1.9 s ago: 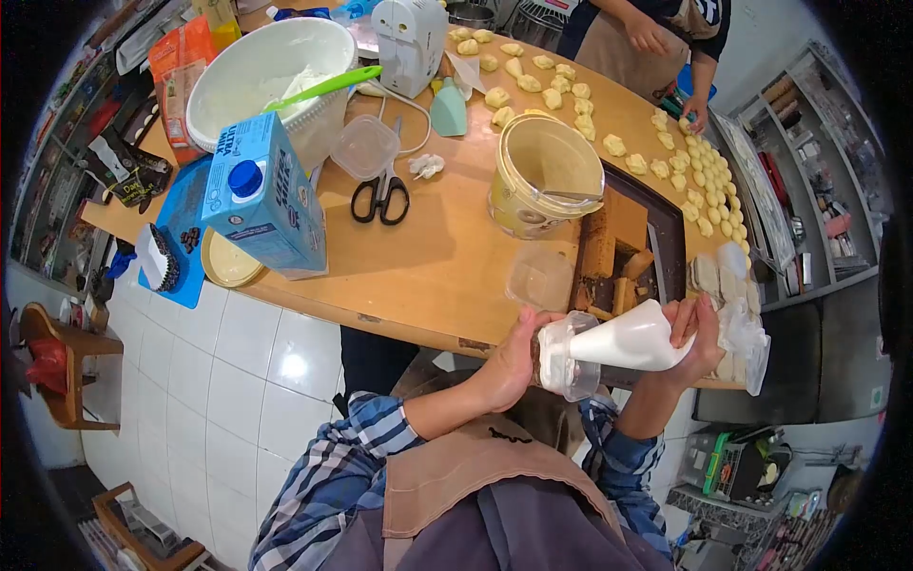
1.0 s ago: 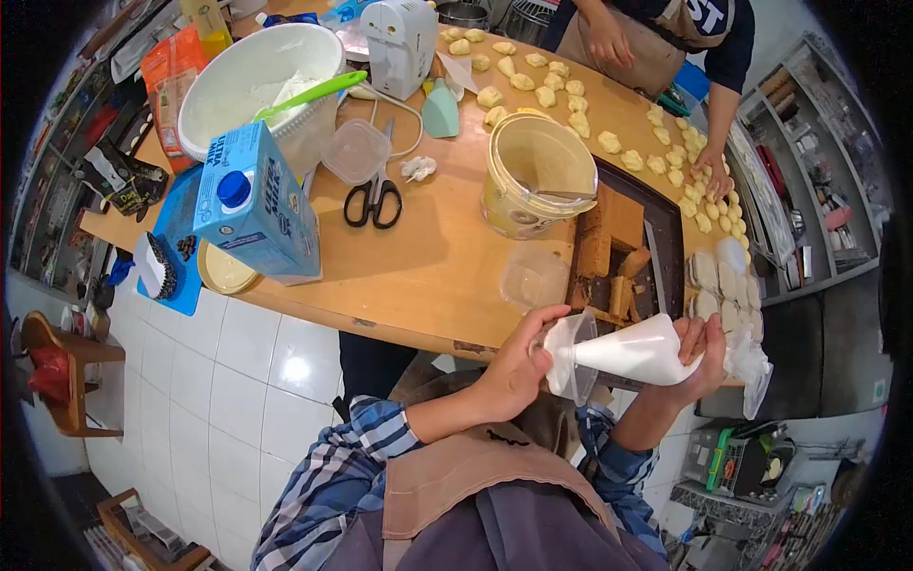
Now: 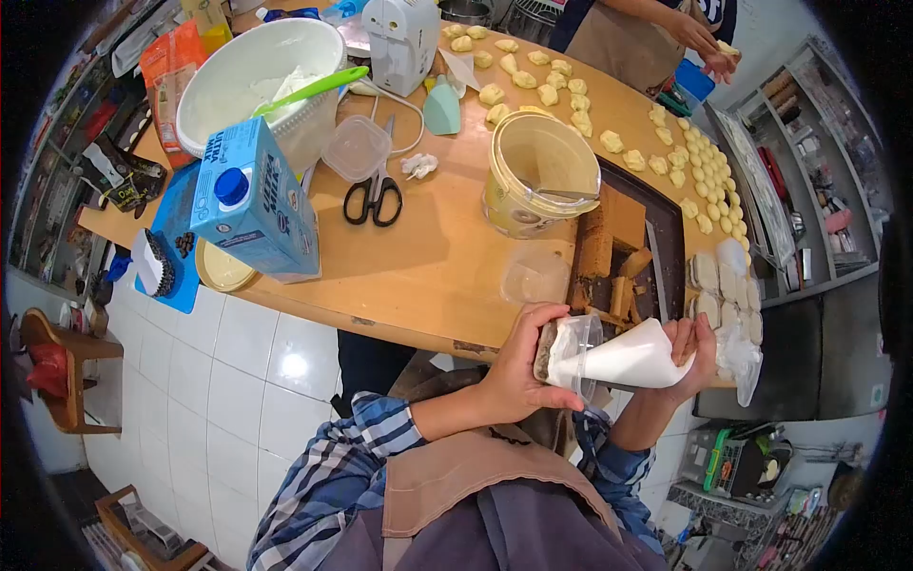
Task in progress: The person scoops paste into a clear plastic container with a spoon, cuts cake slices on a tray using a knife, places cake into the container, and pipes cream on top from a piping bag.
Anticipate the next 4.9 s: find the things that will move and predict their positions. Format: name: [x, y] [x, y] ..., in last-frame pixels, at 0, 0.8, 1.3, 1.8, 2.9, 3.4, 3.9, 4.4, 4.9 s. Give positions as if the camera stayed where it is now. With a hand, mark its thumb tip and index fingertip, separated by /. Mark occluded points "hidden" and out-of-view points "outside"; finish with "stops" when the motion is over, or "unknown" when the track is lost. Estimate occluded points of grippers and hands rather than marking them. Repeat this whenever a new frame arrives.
clear plastic container of cake and cream: [568, 353] [567, 363] [565, 359] [566, 365] [569, 360] [567, 360] [564, 354] [546, 335] [526, 320]
piping bag of white cream: [645, 357] [651, 346] [645, 365] [650, 353] [651, 377] [648, 377] [647, 389] [695, 383] [685, 354]
left hand: [579, 413]/[561, 308] [581, 422]/[565, 321] [574, 424]/[559, 320] [578, 425]/[563, 325] [533, 337]/[563, 319] [532, 343]/[559, 318] [530, 343]/[554, 313] [496, 297]/[557, 313] [470, 280]/[540, 301]
right hand: [705, 317]/[697, 344] [710, 312]/[700, 349] [707, 323]/[696, 354] [715, 322]/[703, 353] [713, 396]/[676, 414] [703, 393]/[670, 406] [693, 395]/[687, 418] [770, 381]/[747, 407] [759, 333]/[742, 364]

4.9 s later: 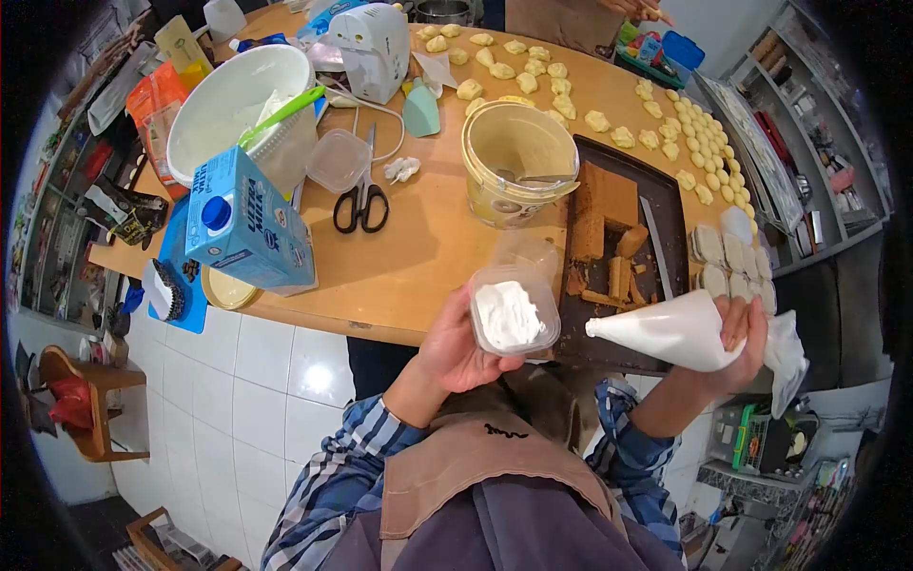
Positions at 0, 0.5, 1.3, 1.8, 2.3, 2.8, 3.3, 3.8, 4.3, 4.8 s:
clear plastic container of cake and cream: [514, 310] [541, 323] [546, 319] [549, 319] [554, 325] [546, 319] stops
piping bag of white cream: [682, 331] [635, 293] [626, 296] [624, 288] [621, 283] [650, 295] [635, 336] [641, 322] [639, 352] [638, 356]
left hand: [454, 275]/[526, 289] [509, 292]/[554, 315] [522, 285]/[561, 312] [522, 284]/[561, 309] [526, 287]/[567, 312] [512, 289]/[558, 306] [499, 301]/[551, 306] [502, 303]/[557, 303] [504, 298]/[552, 300] [493, 297]/[552, 297]
right hand: [761, 302]/[745, 337] [693, 223]/[691, 239] [668, 218]/[669, 220] [675, 215]/[675, 257] [672, 212]/[673, 248] [720, 247]/[711, 278] [735, 320]/[709, 355] [729, 308]/[705, 344] [717, 329]/[709, 366] [715, 330]/[708, 365]

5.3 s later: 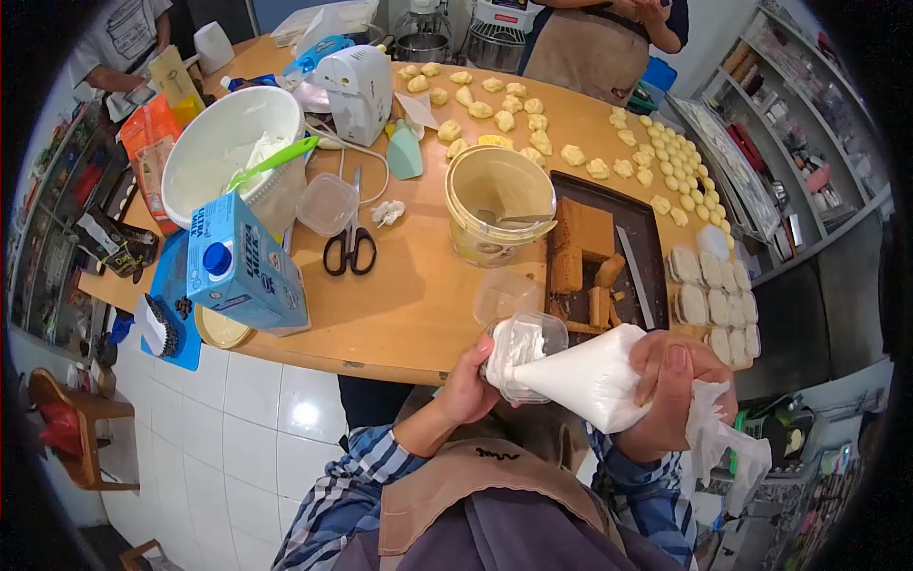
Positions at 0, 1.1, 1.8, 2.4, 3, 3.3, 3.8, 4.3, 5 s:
clear plastic container of cake and cream: [525, 358] [521, 366] [522, 367] [519, 358] [515, 357] [515, 359] [483, 359] [287, 405] [357, 381]
piping bag of white cream: [605, 378] [603, 372] [595, 371] [590, 352] [582, 345] [582, 348] [642, 340] [404, 311] [361, 296]
left hand: [479, 335]/[526, 327] [493, 354]/[521, 324] [492, 346]/[521, 324] [483, 337]/[516, 322] [480, 336]/[515, 328] [480, 338]/[516, 330] [433, 339]/[486, 337] [239, 426]/[272, 371] [304, 397]/[359, 360]
right hand: [677, 341]/[667, 375] [629, 328]/[633, 356] [617, 335]/[622, 362] [615, 320]/[615, 337] [607, 313]/[608, 336] [614, 304]/[611, 331] [734, 294]/[716, 316] [389, 231]/[396, 228] [370, 282]/[396, 253]

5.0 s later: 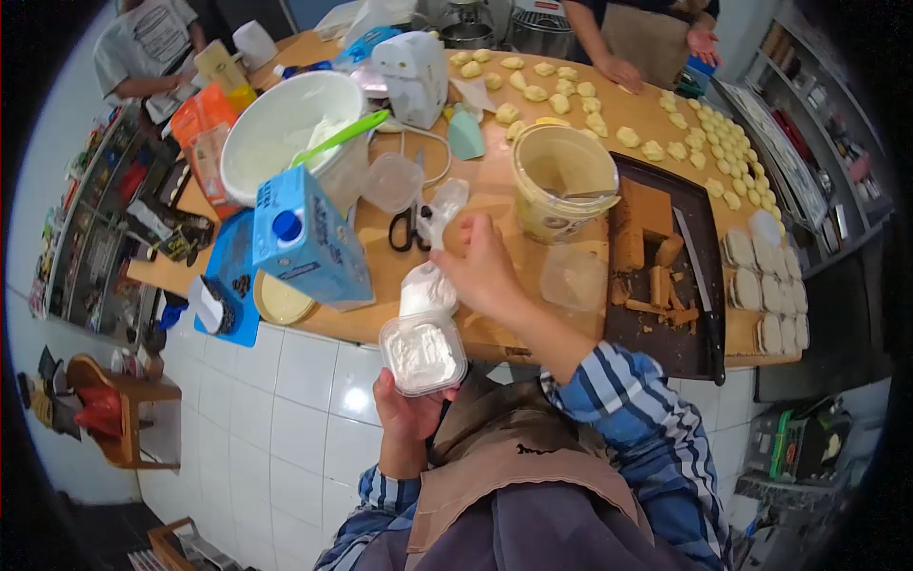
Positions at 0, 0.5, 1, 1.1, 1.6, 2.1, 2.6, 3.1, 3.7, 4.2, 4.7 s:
clear plastic container of cake and cream: [424, 353] [422, 332] [537, 311] [549, 309] [526, 319] [484, 312] [502, 315] [482, 315] [498, 298] stops
long black-handled knife: [702, 288] [702, 288] [702, 288] [702, 288] [702, 288] [702, 288] [704, 280] [714, 282] [715, 316] [718, 317] [738, 357]
left hand: [368, 367]/[426, 333] [368, 344]/[415, 302] [494, 319]/[536, 286] [510, 318]/[546, 287] [467, 315]/[527, 296] [422, 310]/[483, 283] [462, 313]/[501, 290] [442, 304]/[458, 287] [476, 309]/[471, 293] [632, 329]/[637, 295] [682, 257]/[671, 242]
right hand: [439, 254]/[465, 227] [603, 377]/[611, 363] [736, 366]/[737, 365] [734, 366]/[735, 365] [727, 354]/[730, 355] [721, 362]/[724, 365] [716, 339]/[728, 324] [721, 344]/[733, 328] [719, 403]/[727, 387] [719, 403]/[725, 390] [730, 424]/[736, 411]

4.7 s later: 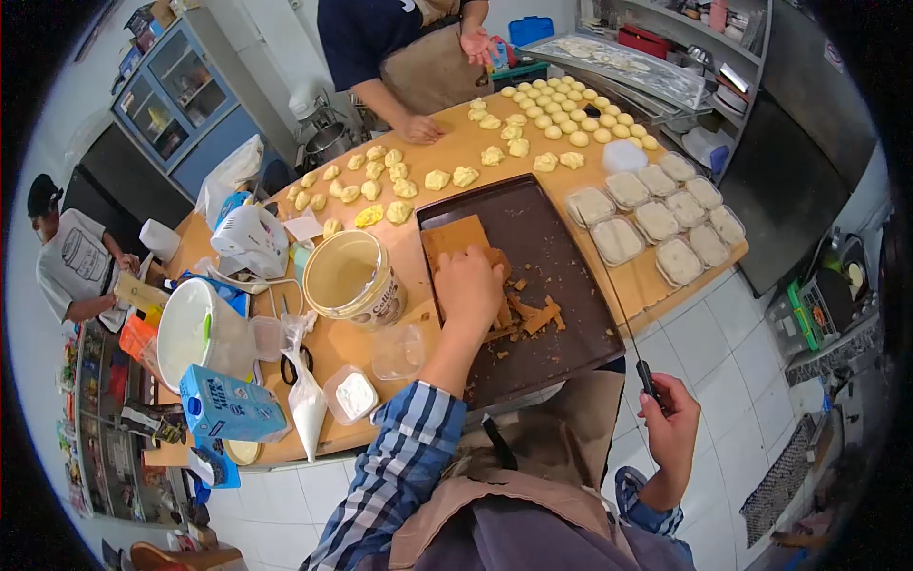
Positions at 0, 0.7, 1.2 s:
long black-handled knife: [625, 321] [582, 402] [576, 387]
rounded brown cake piece: [498, 264] [442, 266] [443, 305]
left hand: [497, 270]/[477, 264] [451, 273]/[433, 261] [447, 315]/[429, 297]
right hand: [645, 398]/[649, 379] [614, 437]/[612, 419] [611, 419]/[609, 401]

